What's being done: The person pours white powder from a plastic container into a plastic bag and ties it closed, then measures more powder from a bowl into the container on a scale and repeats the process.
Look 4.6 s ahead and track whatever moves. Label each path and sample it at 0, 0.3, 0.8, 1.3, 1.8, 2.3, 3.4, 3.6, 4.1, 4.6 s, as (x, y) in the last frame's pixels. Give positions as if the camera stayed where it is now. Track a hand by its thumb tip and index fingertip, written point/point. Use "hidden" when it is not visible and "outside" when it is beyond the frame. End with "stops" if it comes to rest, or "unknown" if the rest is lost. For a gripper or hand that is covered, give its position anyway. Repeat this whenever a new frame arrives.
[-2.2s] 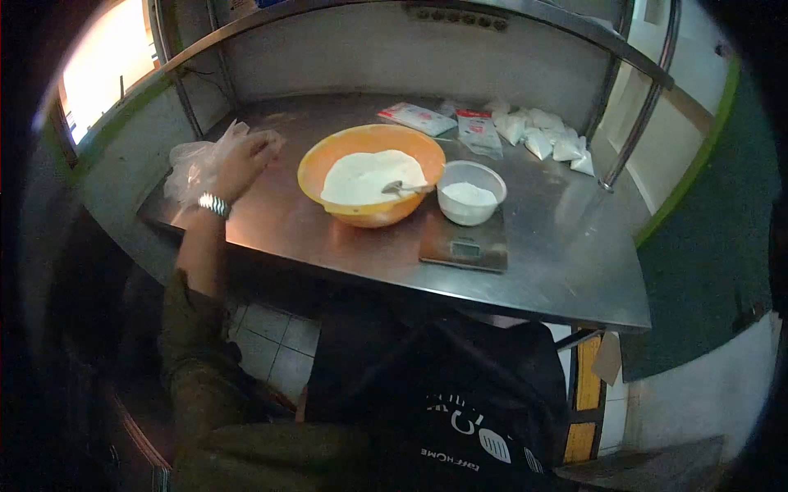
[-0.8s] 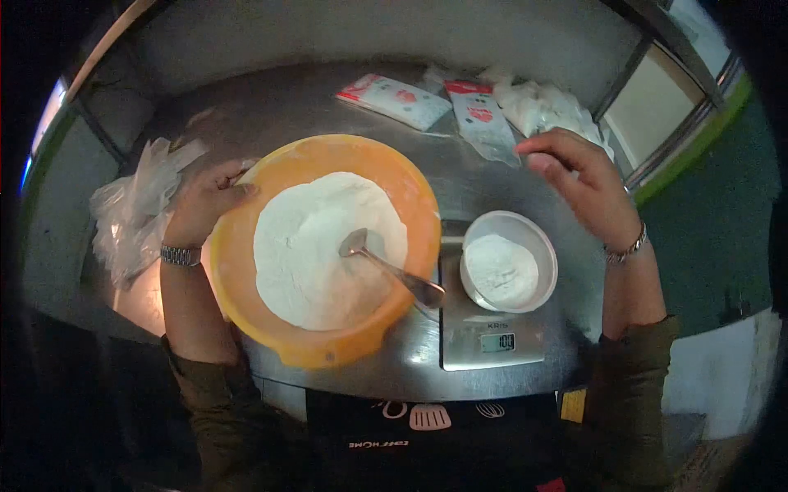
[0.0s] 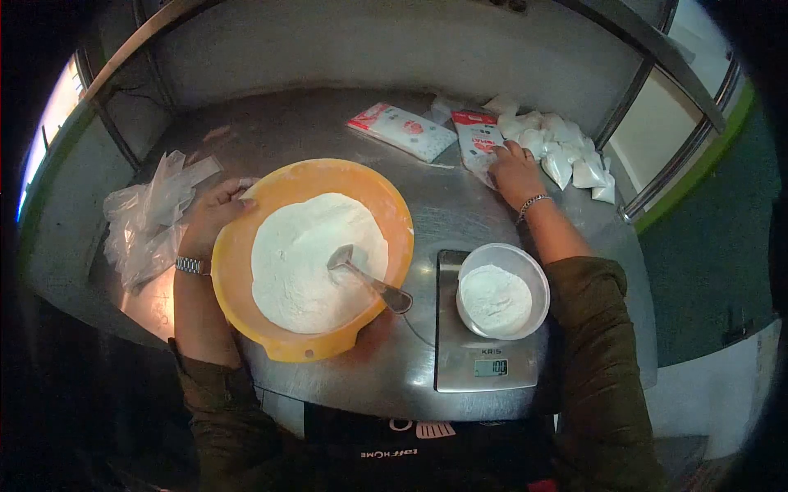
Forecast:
orange bowl of white powder with spoon: (313, 258) (310, 256) (288, 226) stops
clear plastic bag: hidden (488, 169) (559, 178) (683, 224) (605, 224) (600, 288) (641, 366) (635, 395) (633, 469) (656, 284)
left hand: (252, 199)/(263, 185) (247, 197)/(257, 182) (208, 191)/(210, 180) (635, 206)/(610, 133) (604, 134)/(553, 164) (650, 230)/(593, 235) (614, 400)/(632, 397) (574, 432)/(626, 433) outside outside/(553, 454)
right hand: (498, 169)/(494, 165) (502, 170)/(501, 166) (606, 156)/(604, 154) (757, 213)/(745, 200) (683, 196)/(703, 180) (628, 262)/(640, 226) (643, 343)/(648, 328) (641, 394)/(650, 384) outside (693, 234)/(692, 238)

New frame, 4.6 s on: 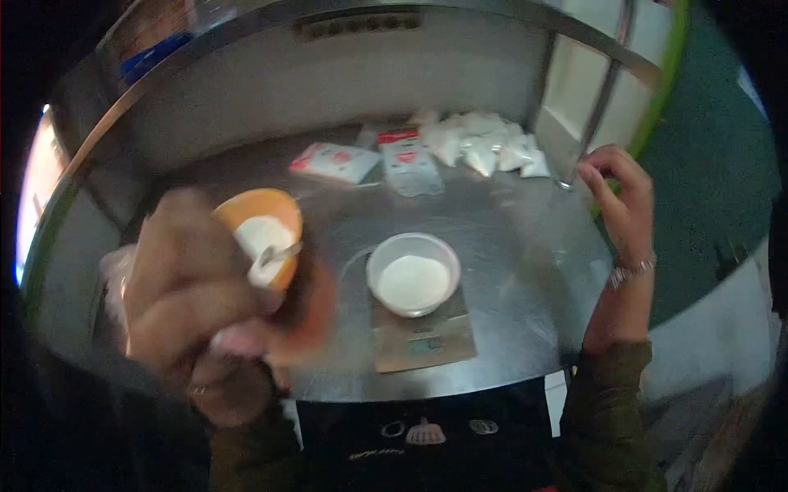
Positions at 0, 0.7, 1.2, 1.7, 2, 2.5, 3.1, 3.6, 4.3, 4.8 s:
clear plastic bag: (560, 228) (616, 301) (612, 306) (537, 266) (447, 211) (411, 300) (540, 393) (485, 376) (480, 435) (376, 345)
left hand: (287, 372)/(262, 304) (448, 406)/(431, 386) (439, 414)/(433, 398) (484, 261)/(491, 230) (414, 207)/(339, 223) (438, 286)/(372, 275) (417, 470)/(467, 424) (445, 431)/(459, 431) (380, 470)/(400, 466) (323, 316)/(303, 286)
right hand: (586, 164)/(589, 169) (629, 330)/(651, 302) (621, 347)/(640, 299) (594, 326)/(589, 245) (510, 260)/(523, 150) (463, 272)/(459, 259) (565, 366)/(550, 349) (509, 459)/(514, 442) outside/(583, 458) (507, 289)/(505, 235)

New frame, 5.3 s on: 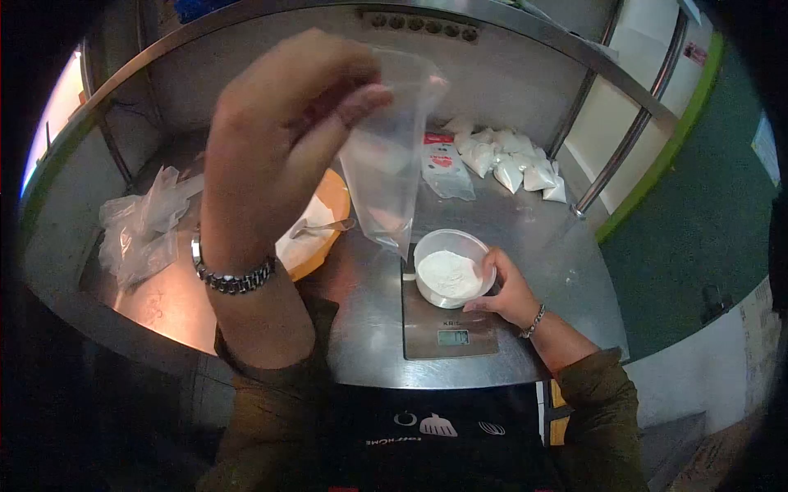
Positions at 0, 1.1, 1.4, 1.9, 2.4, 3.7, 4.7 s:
clear round plastic container: (453, 268) (282, 89) (271, 87) (241, 91) (207, 105) (193, 114) (184, 123)
clear plastic bag: (388, 154) (230, 206) (229, 211) (241, 210) (241, 208) (245, 196) (243, 196)
left hand: (370, 98)/(365, 83) (244, 147)/(246, 138) (250, 144)/(251, 137) (247, 141)/(250, 135) (247, 135)/(250, 131) (247, 135)/(252, 127) (240, 132)/(244, 125)
right hand: (465, 308)/(482, 272) (302, 83)/(331, 50) (284, 85)/(321, 50) (249, 91)/(271, 50) (215, 107)/(247, 62) (233, 107)/(234, 40) (215, 102)/(241, 44)

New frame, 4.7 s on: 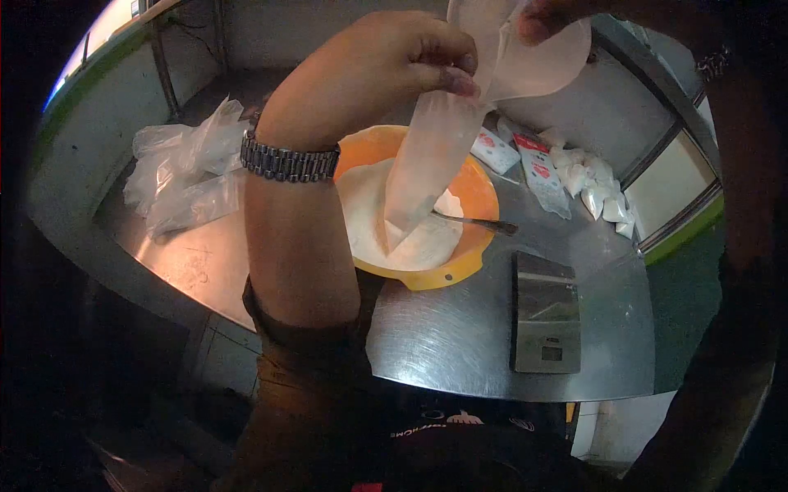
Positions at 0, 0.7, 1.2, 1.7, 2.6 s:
clear round plastic container: (522, 43) (575, 288) (589, 303) stops
clear plastic bag: (428, 166) (428, 158) (465, 162) (457, 123) (418, 166)
left hand: (459, 83)/(457, 77) (457, 67)/(449, 61) (489, 78)/(481, 69) (457, 24)/(426, 4) (480, 77)/(470, 67)
right hand: (487, 34)/outside (587, 328)/(602, 305) (559, 162)/(556, 109) (500, 58)/(505, 53) (439, 117)/(427, 112)

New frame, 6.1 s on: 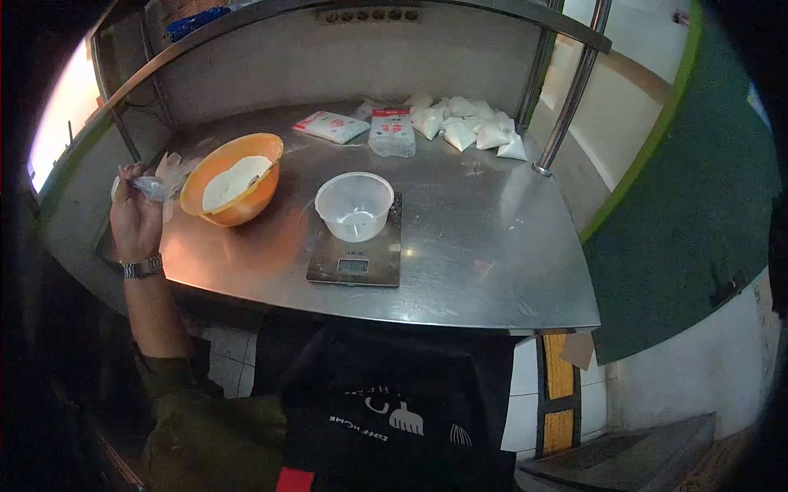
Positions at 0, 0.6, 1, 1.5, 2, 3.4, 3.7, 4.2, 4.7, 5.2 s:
clear plastic bag: hidden hidden (168, 185) (202, 171) (208, 144) (216, 186) (228, 191) (222, 191) (225, 196) (219, 207)

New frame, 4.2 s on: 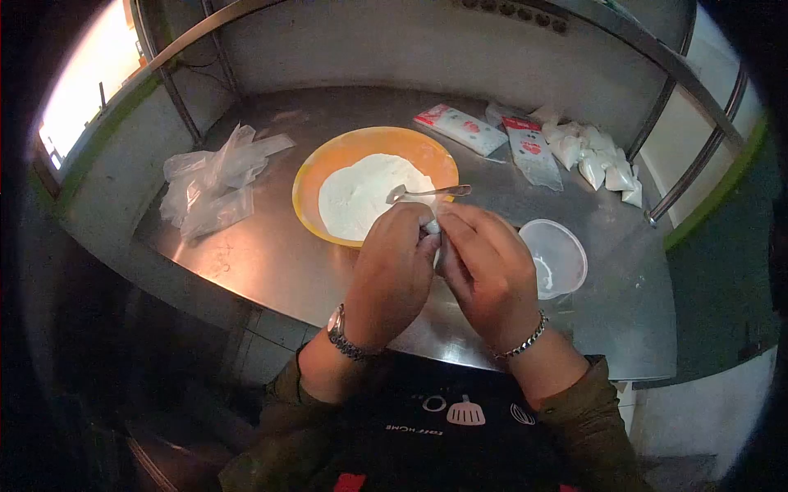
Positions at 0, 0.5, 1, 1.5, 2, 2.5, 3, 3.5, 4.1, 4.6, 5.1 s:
clear plastic bag: (435, 240) (446, 253) (440, 271) (447, 271) (469, 271) (510, 340) (630, 154) hidden hidden hidden hidden
clear plastic bag: hidden hidden hidden hidden hidden hidden hidden hidden hidden (533, 163) (577, 161)
left hand: (427, 235)/(432, 215) (439, 238)/(435, 219) (424, 239)/(423, 227) (448, 236)/(439, 233) (460, 211)/(447, 218) (502, 236)/(492, 229) (362, 246)/(364, 228) (209, 197)/(208, 199) (271, 132)/(264, 127) (258, 139)/(256, 140) (237, 140)/(235, 140)
right hand: (446, 247)/(443, 210) (458, 243)/(466, 219) (448, 254)/(440, 239) (442, 254)/(450, 241) (456, 273)/(470, 253) (506, 307)/(516, 300) (658, 137)/(656, 127) (627, 267)/(629, 262) (560, 185)/(553, 177) (543, 168)/(541, 167) (613, 147)/(615, 142)

